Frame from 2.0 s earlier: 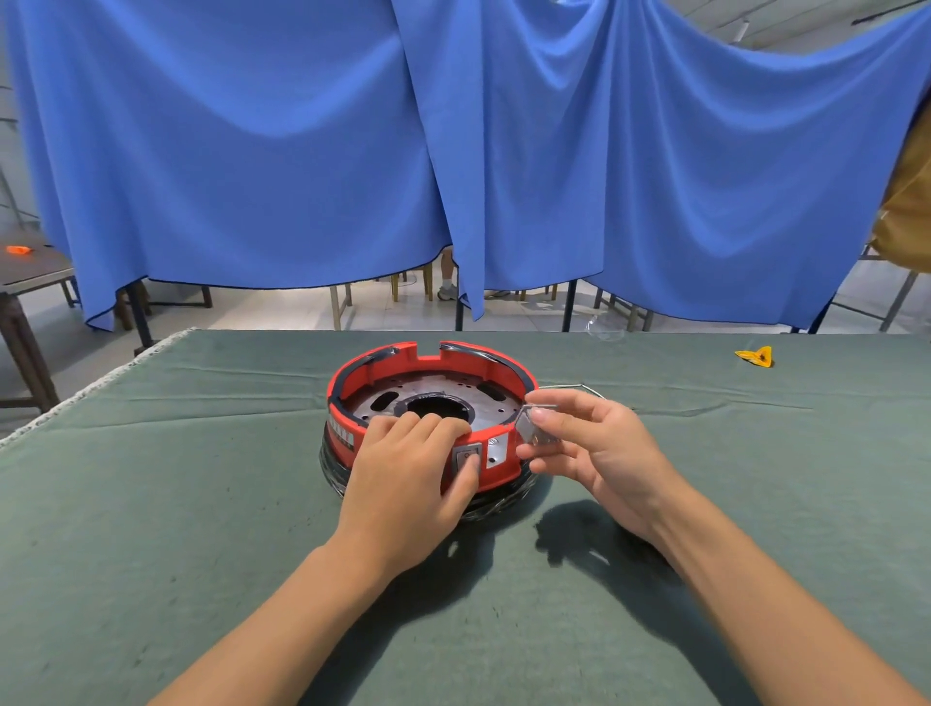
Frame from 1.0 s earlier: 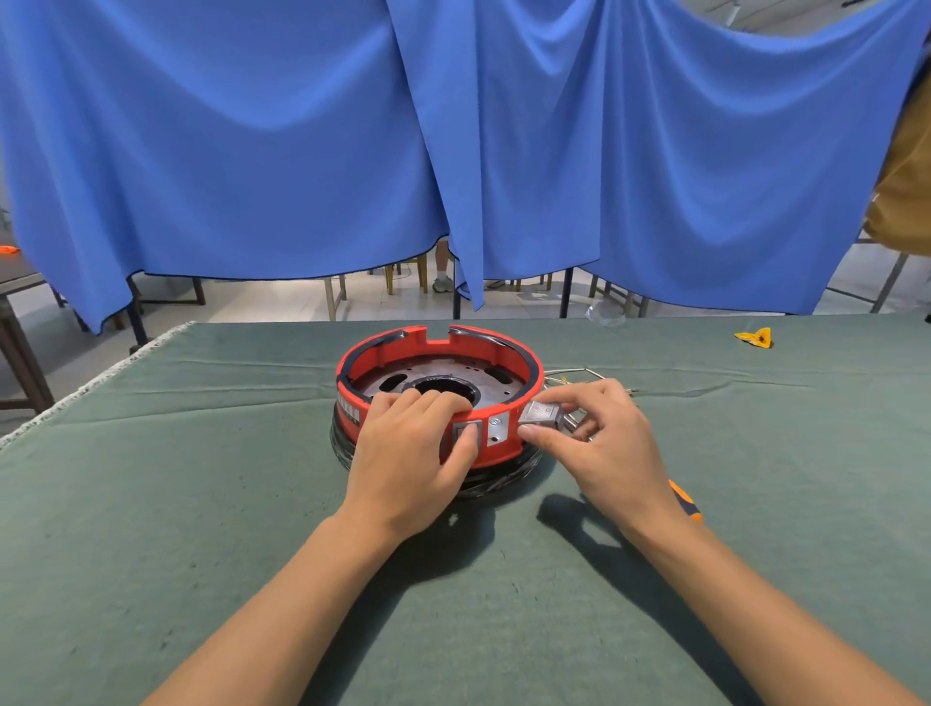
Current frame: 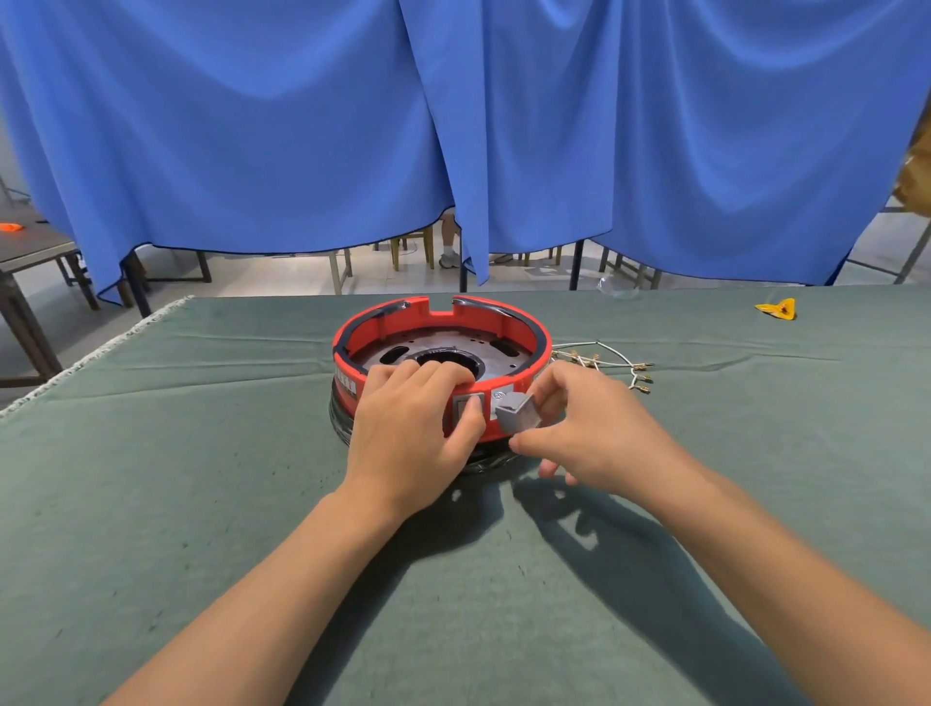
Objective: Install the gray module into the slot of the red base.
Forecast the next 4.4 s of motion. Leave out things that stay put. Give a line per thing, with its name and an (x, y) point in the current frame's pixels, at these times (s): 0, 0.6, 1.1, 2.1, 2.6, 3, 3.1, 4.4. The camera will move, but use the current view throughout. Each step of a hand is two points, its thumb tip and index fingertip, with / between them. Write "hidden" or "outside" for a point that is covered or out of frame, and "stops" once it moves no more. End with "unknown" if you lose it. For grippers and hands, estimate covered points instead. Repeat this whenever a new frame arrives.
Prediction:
gray switch module: (515, 412) (511, 408) (509, 420) (501, 417) (342, 433) stops
round red base: (442, 378) (442, 378) (453, 387) (470, 386) (470, 391) (427, 403) (418, 405) (366, 379)
left hand: (479, 395)/(472, 390) (504, 405)/(474, 394) (512, 405)/(485, 396) (505, 434)/(478, 395) (482, 409)/(491, 392) (488, 373)/(482, 380) (506, 378)/(485, 392) (438, 369)/(375, 399)
right hand: (509, 437)/(526, 407) (493, 416)/(537, 411) (512, 397)/(503, 366) (516, 431)/(503, 392) (534, 422)/(511, 378) (513, 423)/(493, 399) (515, 410)/(495, 384) (511, 341)/(536, 336)

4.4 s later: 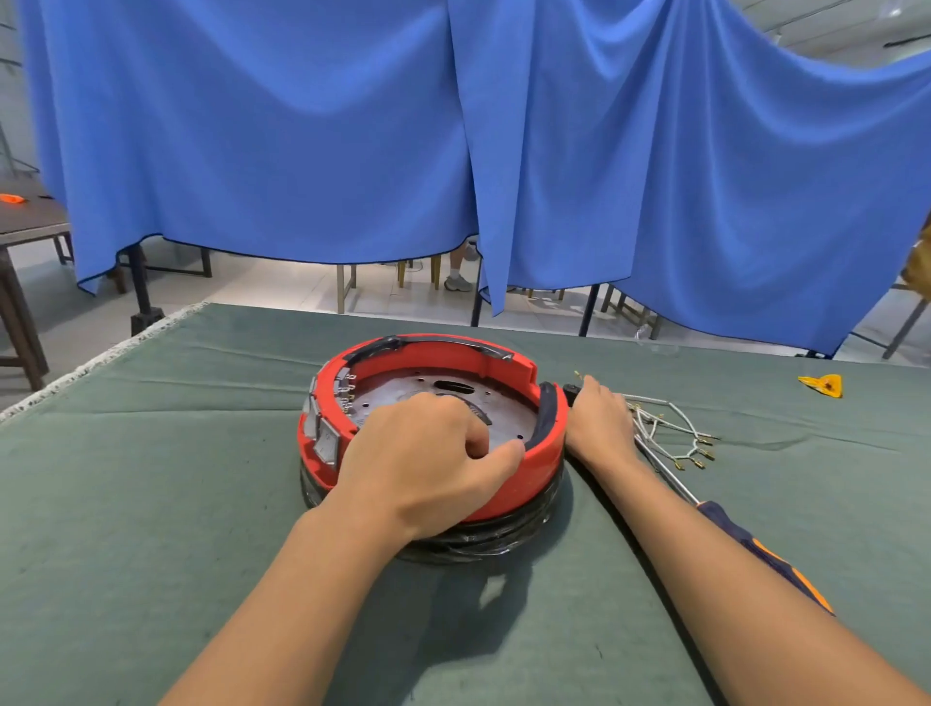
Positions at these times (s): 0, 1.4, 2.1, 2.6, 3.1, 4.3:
round red base: (432, 440) (422, 468) (416, 465) (420, 463) (449, 475) (461, 472)
black power socket: (570, 393) (616, 472) (525, 444) (490, 465) (497, 471) (516, 470)
left hand: (517, 437)/(441, 464) (553, 440)/(529, 442) (444, 414)/(446, 429) (432, 426)/(448, 442) (454, 436)/(470, 436) (507, 470)/(533, 470)
right hand: (560, 394)/(583, 391) (602, 479)/(613, 461) (529, 425)/(511, 459) (483, 442)/(491, 488) (493, 456)/(501, 492) (550, 461)/(540, 463)

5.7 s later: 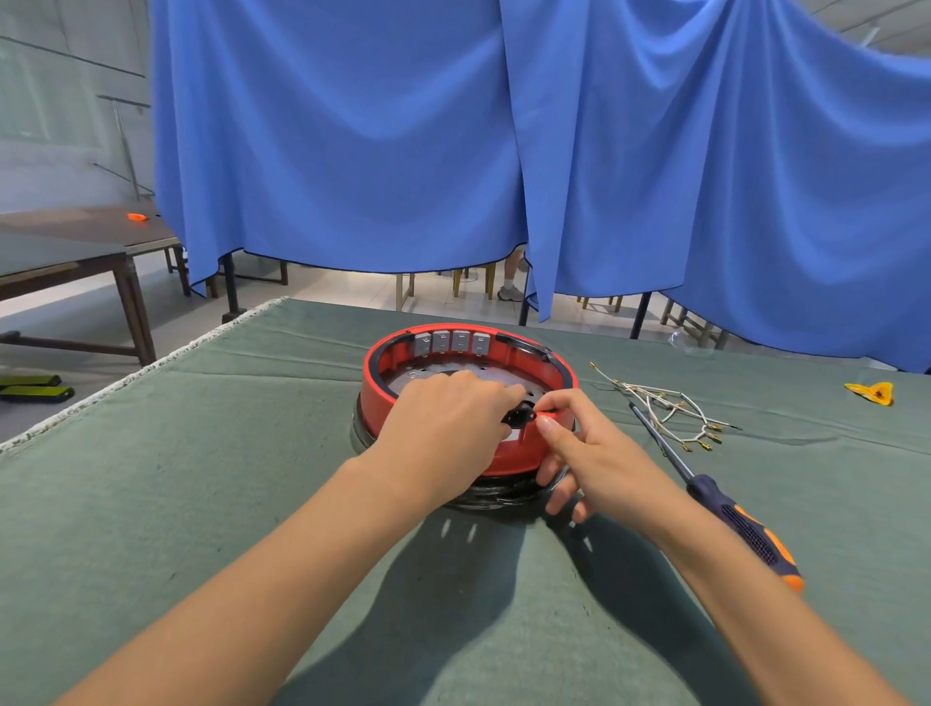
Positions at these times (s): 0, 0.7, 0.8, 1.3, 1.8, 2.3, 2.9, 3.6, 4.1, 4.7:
black power socket: (519, 415) (512, 419) (512, 420) (512, 419) (510, 421) (507, 418) (508, 420) (509, 411) (500, 417) (499, 420)
left hand: (514, 406)/(525, 380) (512, 456)/(522, 391) (518, 450)/(526, 386) (513, 453)/(514, 395) (523, 443)/(520, 392) (489, 377)/(453, 416) (483, 372)/(464, 422) (453, 386)/(455, 356) (447, 388)/(462, 407) (446, 389)/(460, 410)
right hand: (532, 411)/(526, 414) (525, 390)/(529, 414) (525, 390)/(530, 413) (524, 385)/(524, 410) (511, 395)/(498, 423) (507, 399)/(504, 430) (483, 392)/(485, 426) (486, 388)/(492, 414) (478, 395)/(487, 420) (473, 397)/(486, 414)

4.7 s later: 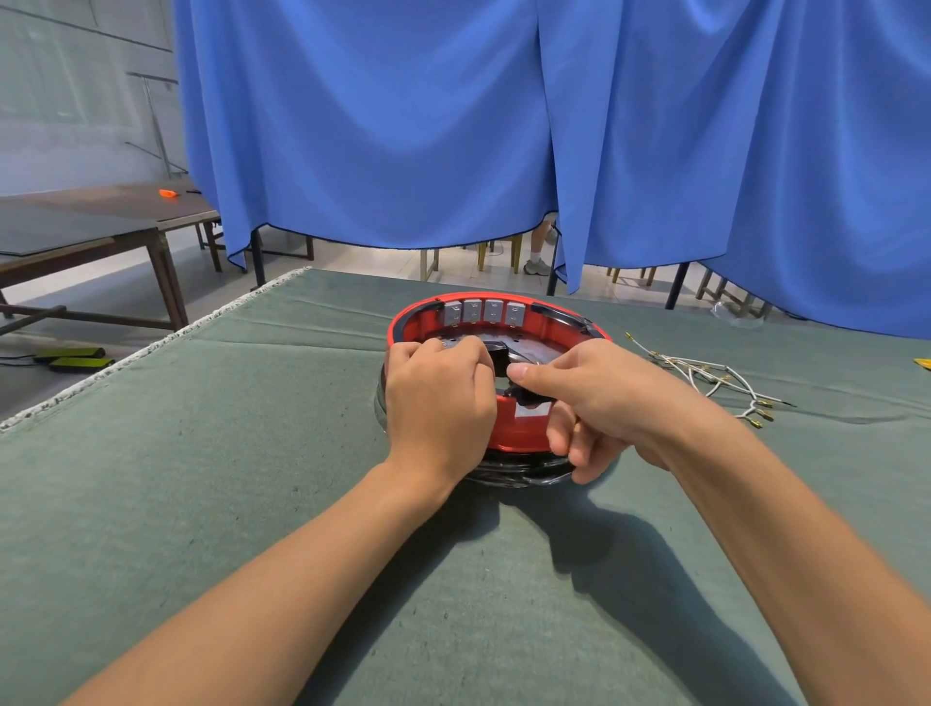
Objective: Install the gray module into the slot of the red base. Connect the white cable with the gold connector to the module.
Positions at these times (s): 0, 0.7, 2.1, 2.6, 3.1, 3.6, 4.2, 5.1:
round red base: (498, 387) (498, 387) (498, 387) (502, 384) (529, 420) (488, 409) (471, 407) (471, 407)
black power socket: (528, 390) (531, 390) (539, 404) (480, 388) (421, 372) (361, 355) stops
white cable with gold connectors: (733, 389) (733, 389) (733, 389) (733, 389) (733, 389) (733, 389) (733, 389) (714, 363)
bunch of thin white wires: (687, 370) (687, 370) (687, 370) (687, 370) (687, 370) (687, 370) (687, 370) (717, 338)
left hand: (470, 357)/(485, 379) (473, 358)/(487, 384) (471, 362)/(484, 388) (523, 372)/(525, 387) (496, 377)/(453, 413) (616, 378)/(562, 418) (583, 367)/(530, 404) (575, 375)/(523, 417)
right hand: (499, 366)/(513, 384) (527, 349)/(562, 386) (528, 384)/(566, 418) (588, 329)/(606, 313) (613, 352)/(624, 404) (678, 379)/(684, 373) (685, 422)/(682, 428) (730, 359)/(727, 383)

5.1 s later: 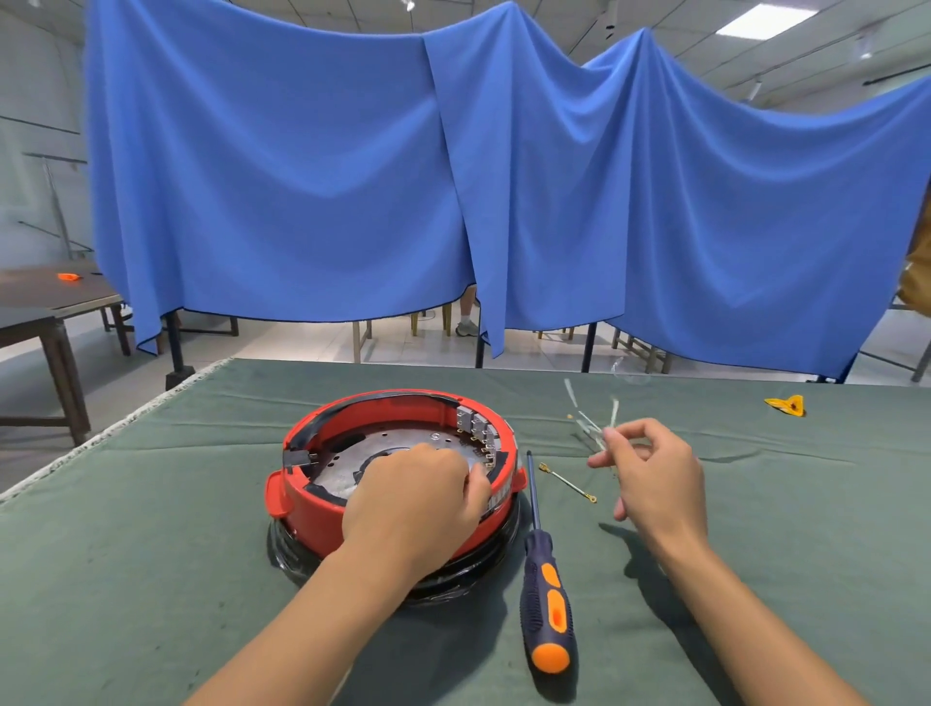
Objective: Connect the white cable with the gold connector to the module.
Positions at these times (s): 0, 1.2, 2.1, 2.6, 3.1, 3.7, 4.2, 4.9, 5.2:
white cable with gold connectors: (596, 429) (474, 441) (500, 411) (500, 426) (476, 482) (455, 502) (460, 525) stops
bunch of thin white wires: (585, 416) (617, 455) stops
left hand: (483, 455)/(441, 499) (453, 419)/(474, 445) (423, 420)/(443, 449) (432, 448)/(441, 471) (418, 471)/(392, 515) (438, 432)/(426, 409) (463, 447)/(466, 450) (466, 464)/(462, 459) (462, 471)/(455, 473)
right hand: (609, 424)/(609, 445) (488, 455)/(480, 460) (513, 444)/(525, 434) (510, 445)/(510, 452) (492, 469)/(493, 481) (453, 490)/(463, 500) (456, 508)/(459, 509) (458, 492)/(466, 497) (470, 466)/(462, 471)

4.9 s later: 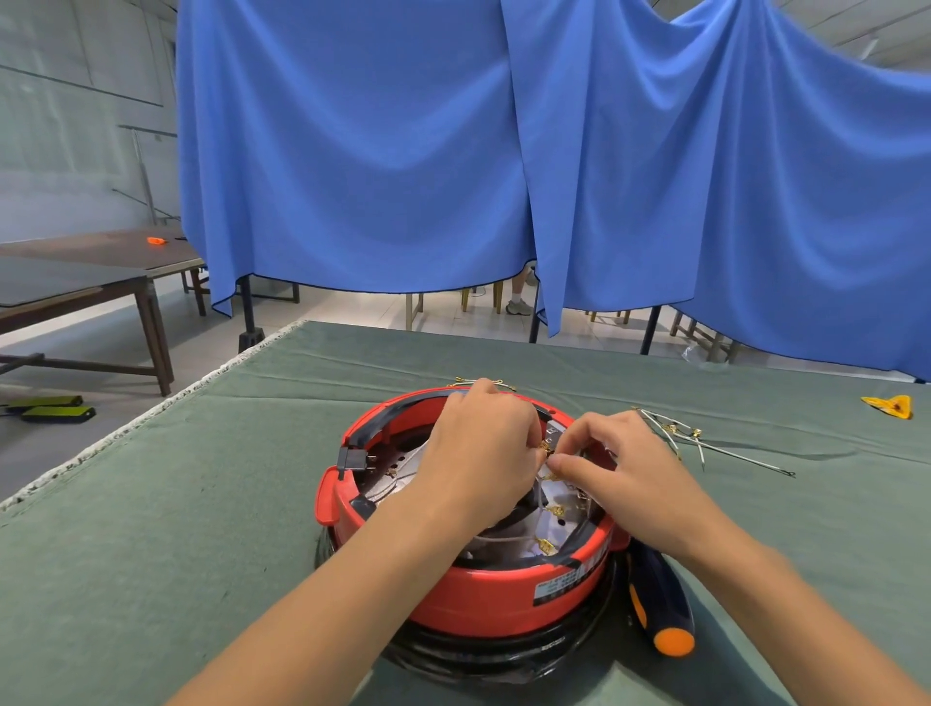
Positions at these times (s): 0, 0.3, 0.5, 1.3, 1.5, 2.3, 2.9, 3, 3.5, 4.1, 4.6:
left hand: (550, 434)/(544, 429) (544, 440)/(536, 442) (547, 433)/(542, 438) (550, 456)/(548, 457) (548, 445)/(546, 446) stops
right hand: (542, 459)/(550, 465) (553, 436)/(548, 440) (590, 417)/(573, 401) (573, 415)/(551, 410) stops

